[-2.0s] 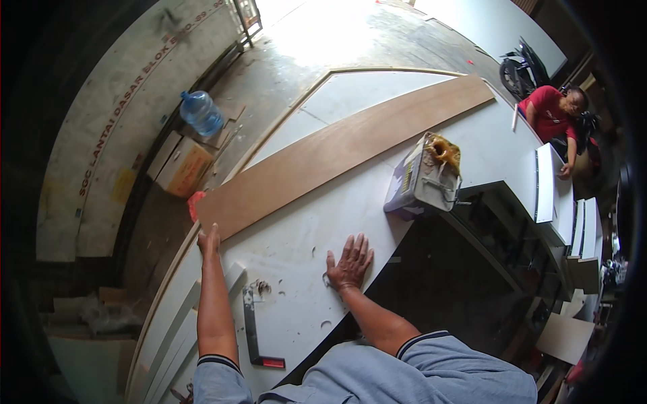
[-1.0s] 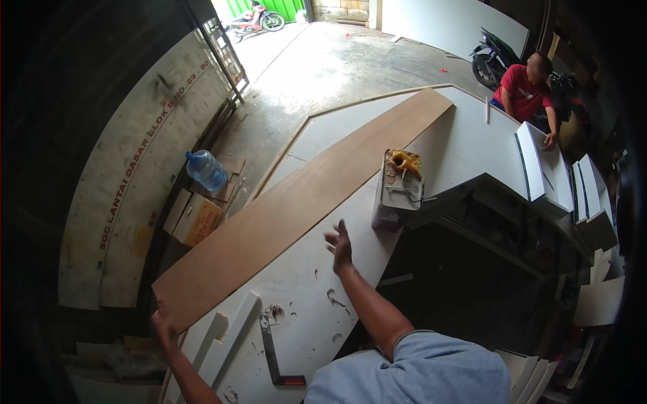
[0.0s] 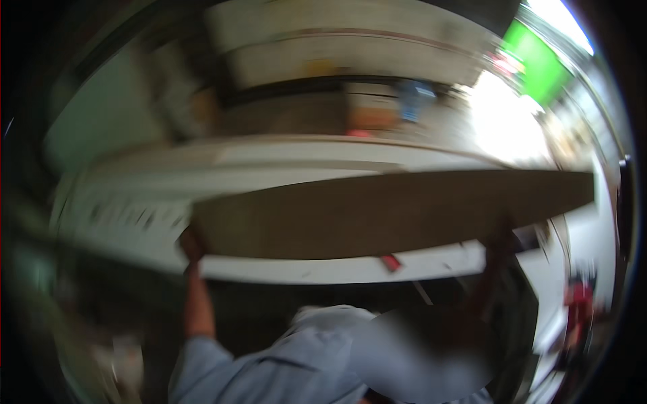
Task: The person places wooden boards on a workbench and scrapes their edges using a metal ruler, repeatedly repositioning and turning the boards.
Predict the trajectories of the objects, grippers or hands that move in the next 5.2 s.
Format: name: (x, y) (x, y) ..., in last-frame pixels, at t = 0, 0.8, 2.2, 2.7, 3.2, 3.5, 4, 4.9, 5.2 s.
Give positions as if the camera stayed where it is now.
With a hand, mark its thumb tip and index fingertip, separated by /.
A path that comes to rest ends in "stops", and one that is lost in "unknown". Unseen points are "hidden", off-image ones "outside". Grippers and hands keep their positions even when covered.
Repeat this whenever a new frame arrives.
long brown wooden board: (379, 214) (253, 297) (182, 247) (192, 248) (196, 248) (195, 248) (196, 249) (186, 256) (186, 256)
metal try square with red handle: (389, 262) (389, 262) (389, 262) (389, 262) (389, 262) (389, 262) (397, 238) (329, 331) (247, 306)
left hand: (198, 226)/(195, 222) (158, 302)/(186, 295) (117, 246)/(124, 251) (120, 238)/(128, 242) (154, 258)/(155, 260) (230, 257)/(223, 253) (236, 260)/(224, 252) (227, 204)/(223, 208) (244, 216)/(241, 211)
right hand: (479, 232)/(489, 218) (336, 340)/(331, 326) (213, 261)/(213, 264) (213, 274)/(215, 278) (316, 299)/(320, 296) (283, 290)/(284, 287) (386, 259)/(399, 256) (321, 358)/(321, 341) (248, 330)/(244, 314)

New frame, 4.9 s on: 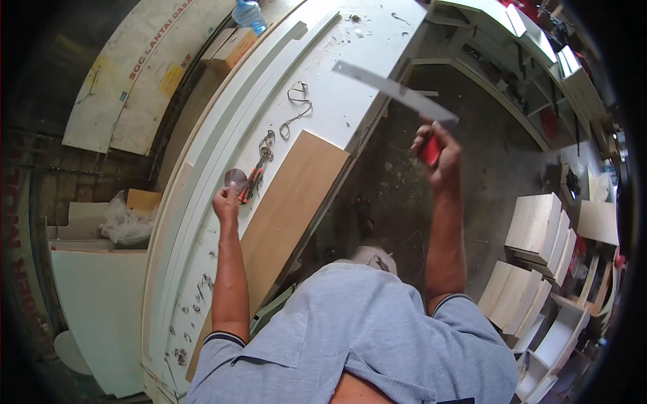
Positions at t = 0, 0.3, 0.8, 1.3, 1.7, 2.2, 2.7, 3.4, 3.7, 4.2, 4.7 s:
long brown wooden board: (258, 242) (258, 242) (259, 239) (258, 238) (261, 234) (258, 236) (259, 228) (259, 222) (261, 220) (260, 220) (264, 223)
metal try square with red handle: (414, 99) (351, 199) (313, 223) (307, 220) (308, 211) (318, 213) (317, 194) (327, 189) (329, 184) (329, 177) (396, 190)
left hand: (233, 179)/(235, 188) (255, 164)/(248, 170) (301, 149)/(287, 151) (302, 149)/(288, 152) (303, 149)/(289, 152) (300, 149)/(286, 155) (302, 150)/(289, 155) (300, 154)/(288, 157) (301, 153)/(289, 156) (299, 154)/(288, 156) (302, 152)/(284, 150)
right hand: (441, 121)/(422, 115) (380, 209)/(359, 210) (333, 222)/(330, 231) (318, 218)/(317, 227) (320, 211)/(319, 219) (333, 205)/(332, 213) (334, 191)/(333, 201) (349, 183)/(348, 193) (353, 175)/(354, 186) (350, 169)/(351, 179) (430, 186)/(422, 197)

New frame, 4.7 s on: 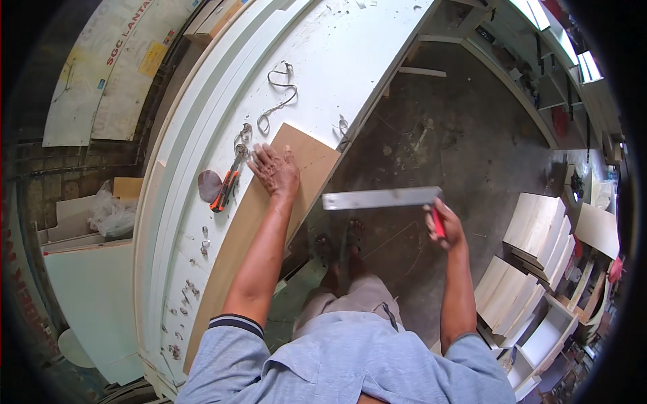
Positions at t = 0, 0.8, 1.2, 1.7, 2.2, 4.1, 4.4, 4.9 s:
long brown wooden board: (243, 237) (241, 260) (240, 269) (240, 269) (243, 275) (231, 294) (229, 299) (228, 299)
metal try square with red handle: (399, 197) (321, 184) (306, 184) (308, 195) (291, 206) (263, 259) (263, 269) (248, 272)
left hand: (290, 146)/(268, 142) (234, 219)/(230, 226) (239, 218)/(237, 229) (242, 219)/(234, 221) (241, 215)/(238, 224) (217, 255)/(214, 261) stops
right hand: (439, 196)/(428, 208) (334, 232)/(322, 200) (319, 233)/(306, 206) (327, 242)/(308, 224) (305, 246)/(288, 224) (279, 294)/(262, 278) (279, 302)/(261, 285) (265, 309)/(254, 296)

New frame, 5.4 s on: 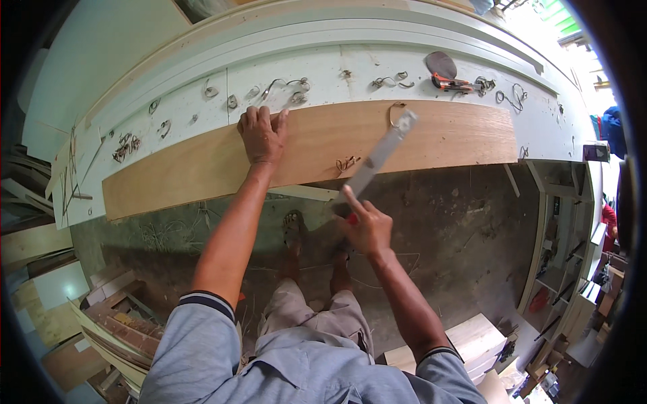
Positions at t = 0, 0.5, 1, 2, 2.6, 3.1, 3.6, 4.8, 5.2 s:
long brown wooden board: (308, 144) (298, 148) (297, 144) (270, 152) (245, 155) (235, 155) (231, 159) (205, 164) (199, 167)
metal try square with red handle: (368, 168) (340, 158) (325, 159) (279, 168) (254, 173) (236, 171) (233, 188) (192, 195) (190, 189)
left hand: (287, 109)/(269, 113) (290, 110)/(273, 114) (294, 107)/(276, 112) (208, 132)/(194, 137) (207, 131)/(194, 137) (209, 128)/(196, 134) (171, 143)/(161, 146) (175, 142)/(166, 147) (152, 154)/(144, 153)
right hand: (335, 212)/(342, 179) (311, 205)/(318, 174) (289, 206)/(297, 176) (255, 214)/(258, 184) (232, 214)/(235, 186) (213, 217)/(213, 189) (212, 223)/(213, 195) (178, 223)/(176, 199) (176, 222)/(176, 199)

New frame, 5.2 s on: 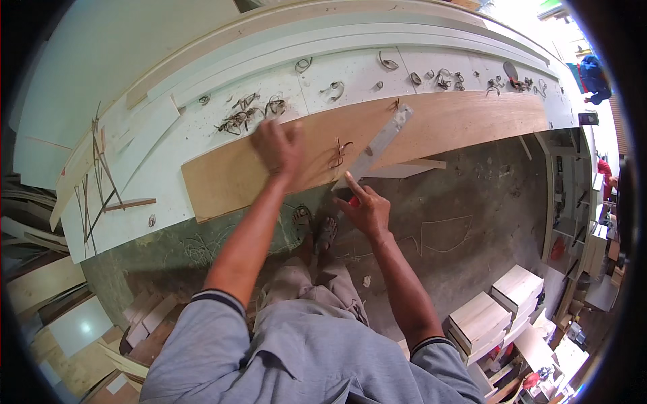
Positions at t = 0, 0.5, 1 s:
long brown wooden board: (389, 132) (382, 131) (364, 135)
metal try square with red handle: (366, 159) (347, 167) (325, 168)
left hand: (295, 120)/(276, 120) (271, 126)/(251, 132) (271, 125)/(253, 131)
right hand: (337, 201)/(344, 172) (319, 214)/(322, 186) (304, 215)/(307, 186)

